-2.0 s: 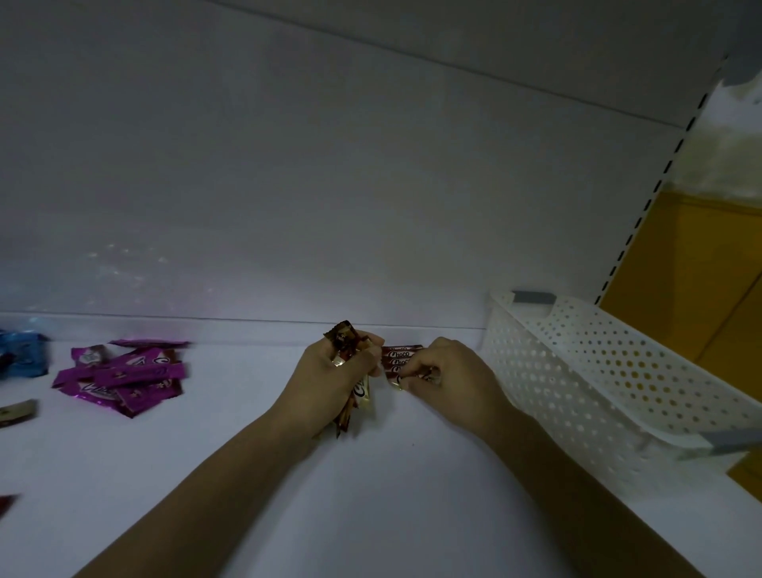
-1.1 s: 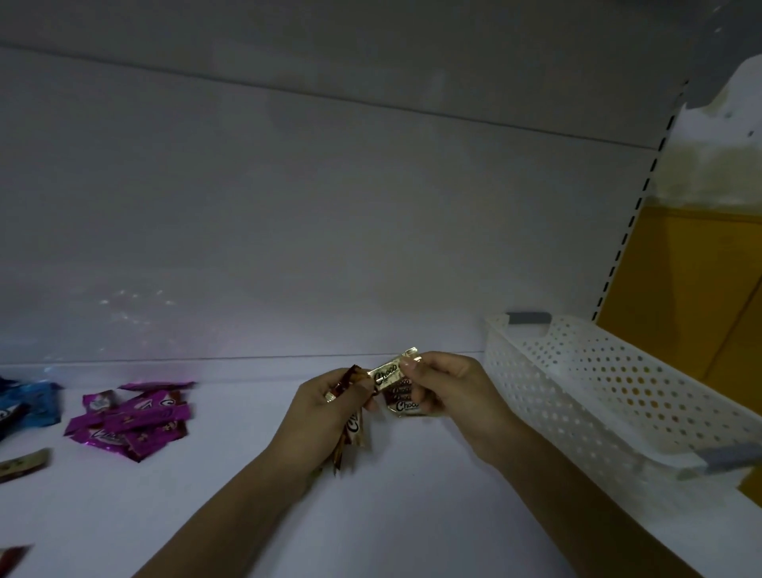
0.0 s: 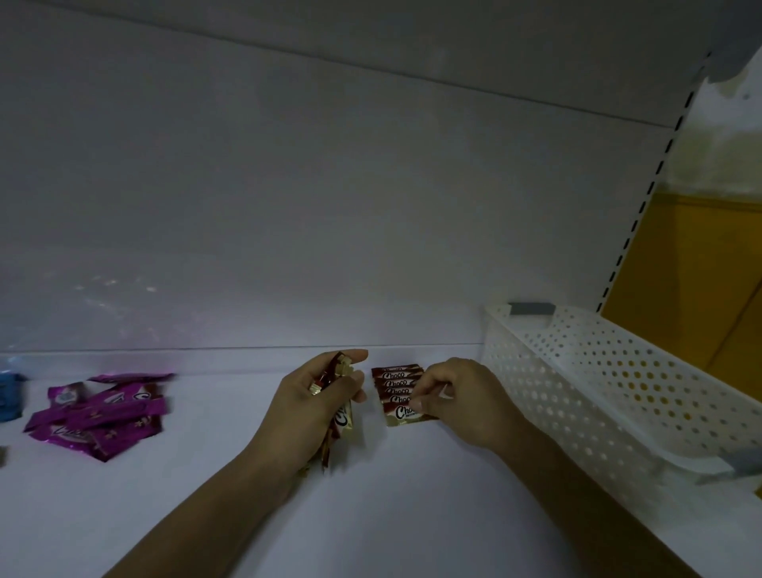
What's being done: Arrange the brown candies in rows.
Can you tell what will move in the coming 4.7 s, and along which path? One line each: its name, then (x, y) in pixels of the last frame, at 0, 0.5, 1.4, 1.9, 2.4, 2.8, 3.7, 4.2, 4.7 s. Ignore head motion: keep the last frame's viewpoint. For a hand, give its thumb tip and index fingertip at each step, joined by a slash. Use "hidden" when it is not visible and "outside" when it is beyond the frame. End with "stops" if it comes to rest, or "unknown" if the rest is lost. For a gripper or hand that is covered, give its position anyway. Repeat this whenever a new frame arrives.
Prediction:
small bunch of brown Choco candies: (336, 408) (336, 407) (351, 432) (344, 426) (343, 415) (342, 414) (346, 368) (318, 367) (330, 371)
brown and gold Choco candy: hidden hidden (359, 380) (379, 372) (414, 425) (414, 425) (397, 431) (397, 431) hidden
brown and gold Choco candy: hidden hidden hidden hidden hidden hidden (349, 392) (391, 357) (399, 454)
left hand: (354, 364)/(368, 349) (356, 366)/(370, 351) (380, 394)/(384, 357) (363, 373)/(378, 393) (353, 371)/(373, 380) (354, 367)/(371, 377) (348, 353)/(376, 359) (336, 361)/(336, 352) (346, 363)/(345, 365)
right hand: (407, 402)/(408, 401) (399, 408)/(400, 383) (379, 367)/(376, 375) (391, 369)/(383, 367) (416, 425)/(415, 413) (412, 419)/(408, 404) (365, 377)/(367, 378) (404, 344)/(396, 358) (404, 442)/(400, 432)

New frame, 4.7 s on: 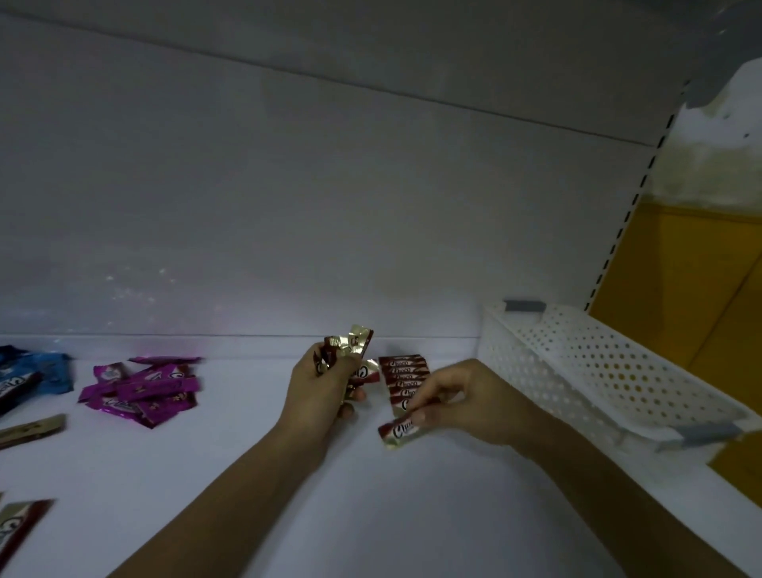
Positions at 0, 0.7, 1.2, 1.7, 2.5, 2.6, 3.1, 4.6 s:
small bunch of brown Choco candies: (345, 356) (372, 369) (362, 371) (360, 369) (367, 374) (362, 369) (356, 361) (359, 382)
brown and gold Choco candy: (405, 428) (418, 412) (425, 412) hidden hidden hidden hidden hidden
brown and gold Choco candy: hidden hidden (425, 355) (424, 423) (428, 422) (428, 422) hidden hidden
brown and gold Choco candy: hidden hidden hidden hidden (416, 374) (425, 373) (429, 417) (429, 432)
left hand: (359, 349)/(358, 351) (382, 370)/(381, 365) (379, 367)/(385, 362) (375, 365)/(380, 358) (383, 373)/(383, 378) (375, 363)/(375, 370) (367, 361)/(368, 364) (385, 369)/(398, 368)
right hand: (409, 418)/(407, 410) (416, 392)/(423, 387) (447, 347)/(426, 356) (429, 418)/(425, 407) (436, 365)/(426, 374) (444, 361)/(431, 369) (432, 375)/(434, 404) (422, 396)/(419, 385)

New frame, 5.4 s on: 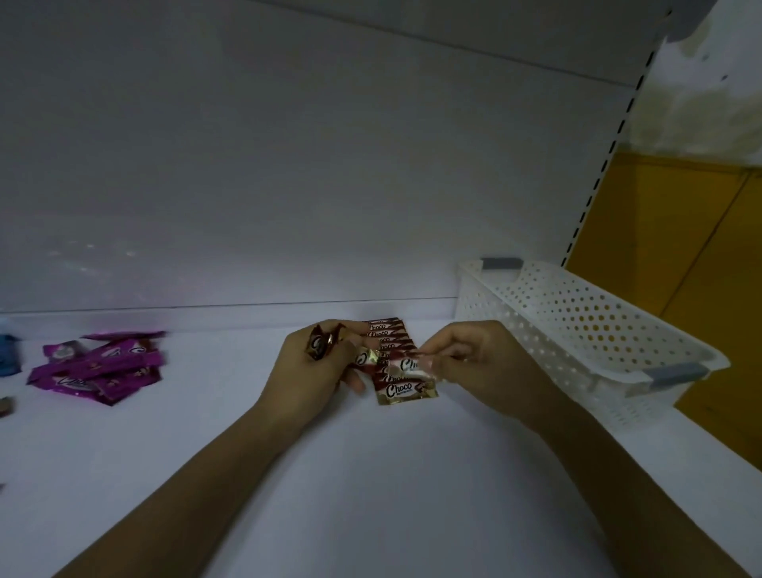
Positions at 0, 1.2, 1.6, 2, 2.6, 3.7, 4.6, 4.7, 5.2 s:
small bunch of brown Choco candies: (337, 348) (324, 339) (324, 339) (324, 336) (325, 319) hidden hidden hidden hidden
brown and gold Choco candy: (412, 366) (410, 398) (410, 398) (410, 398) hidden hidden hidden hidden hidden
brown and gold Choco candy: hidden (390, 338) (393, 344) (433, 315) (418, 416) (416, 408) hidden hidden hidden
brown and gold Choco candy: hidden hidden hidden hidden hidden (406, 351) (420, 425) (422, 421) (426, 422)
brown and gold Choco candy: hidden hidden hidden hidden hidden (354, 341) (362, 332) (368, 335) (373, 339)
left hand: (354, 337)/(372, 334) (360, 328)/(371, 341) (361, 329)/(374, 337) (356, 324)/(356, 338) (339, 314)/(353, 344) (380, 350)/(385, 364) (365, 336)/(370, 332) (370, 339)/(365, 342) (372, 345)/(364, 354)
right hand: (419, 361)/(417, 356) (410, 336)/(411, 342) (394, 365)/(390, 334) (434, 323)/(428, 321) (413, 404)/(406, 396) (410, 350)/(410, 332) (405, 420)/(414, 409) (409, 417)/(422, 406) (410, 430)/(411, 407)

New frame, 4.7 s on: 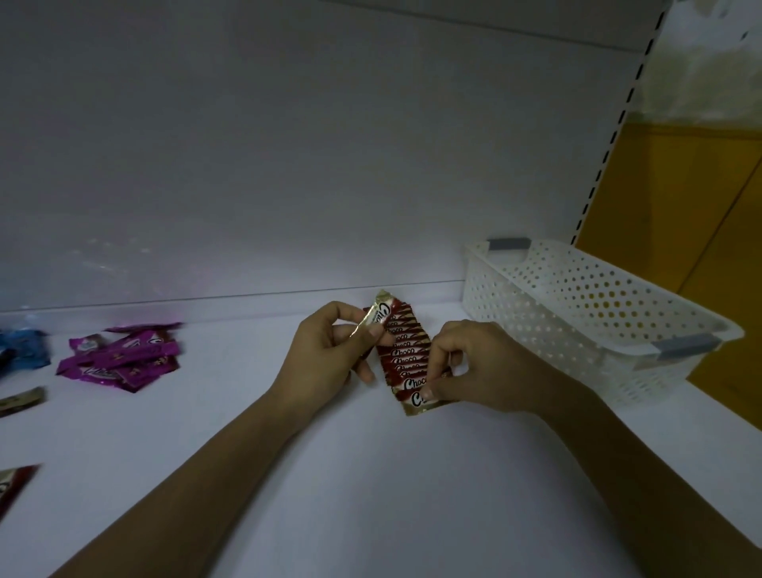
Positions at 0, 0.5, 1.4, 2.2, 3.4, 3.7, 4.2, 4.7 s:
brown and gold Choco candy: (374, 318) (379, 322) (409, 318) (437, 410) (429, 407) (432, 406) (431, 402) hidden
left hand: (376, 322)/(372, 326) (378, 327)/(371, 336) (404, 332)/(392, 341) (373, 332)/(372, 337) (315, 417)/(309, 381) (316, 422)/(312, 392) (315, 421)/(315, 392) (244, 434)/(246, 382)
right hand: (417, 397)/(429, 385) (418, 409)/(418, 387) (426, 313)/(422, 329) (422, 407)/(422, 394) (446, 417)/(439, 403) (447, 405)/(436, 389) (446, 398)/(435, 380) (252, 425)/(232, 376)

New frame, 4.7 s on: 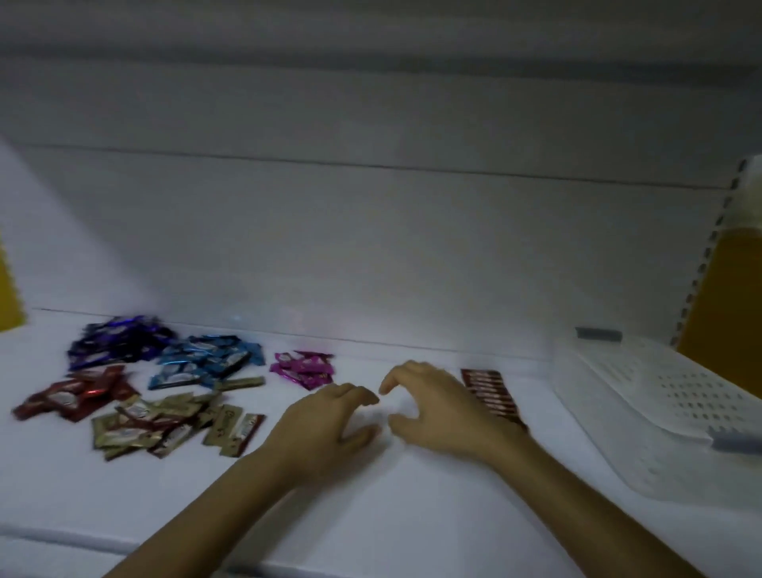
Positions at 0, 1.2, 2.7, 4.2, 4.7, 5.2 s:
large bunch of brown Choco candies: (173, 422) (204, 432) (218, 356) (407, 410) (424, 429) (425, 428)
brown and gold Choco candy: hidden hidden hidden (450, 449) (466, 497) (529, 480)
left hand: (377, 424)/(380, 394) (214, 461)/(202, 381) (224, 353)/(231, 335) (427, 399)/(424, 385) (444, 415)/(440, 400) (443, 415)/(440, 397)
right hand: (384, 418)/(375, 386) (229, 388)/(227, 389) (244, 388)/(249, 386) (454, 423)/(461, 423) (470, 486)/(469, 459) (539, 486)/(540, 487)

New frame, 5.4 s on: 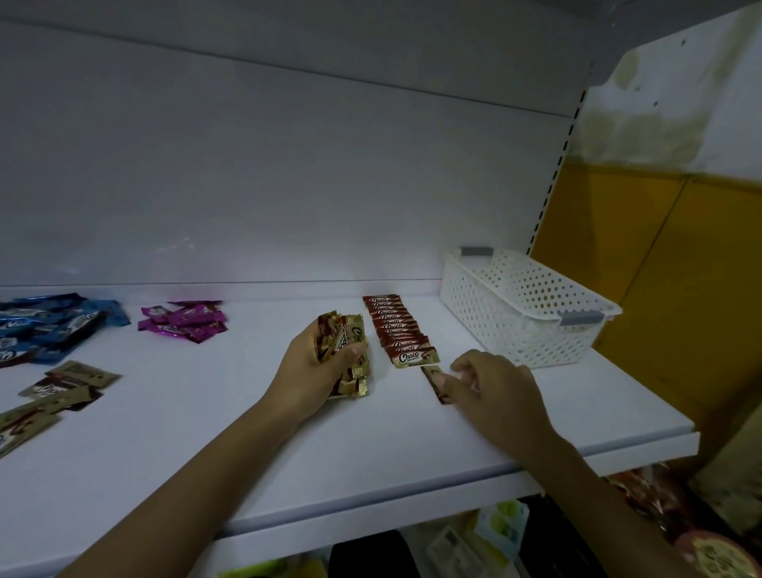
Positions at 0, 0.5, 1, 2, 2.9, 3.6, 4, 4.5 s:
brown and gold Choco candy: (438, 384) (438, 402) (418, 366) (409, 363) hidden hidden hidden hidden
brown and gold Choco candy: hidden hidden hidden (376, 317) (426, 367) stops
right hand: (437, 374)/(451, 369) (442, 383)/(433, 372) (417, 353)/(416, 351) (385, 337)/(388, 331) (423, 367)/(423, 351) (425, 368)/(443, 359) (425, 369)/(441, 358) (427, 370)/(449, 364)

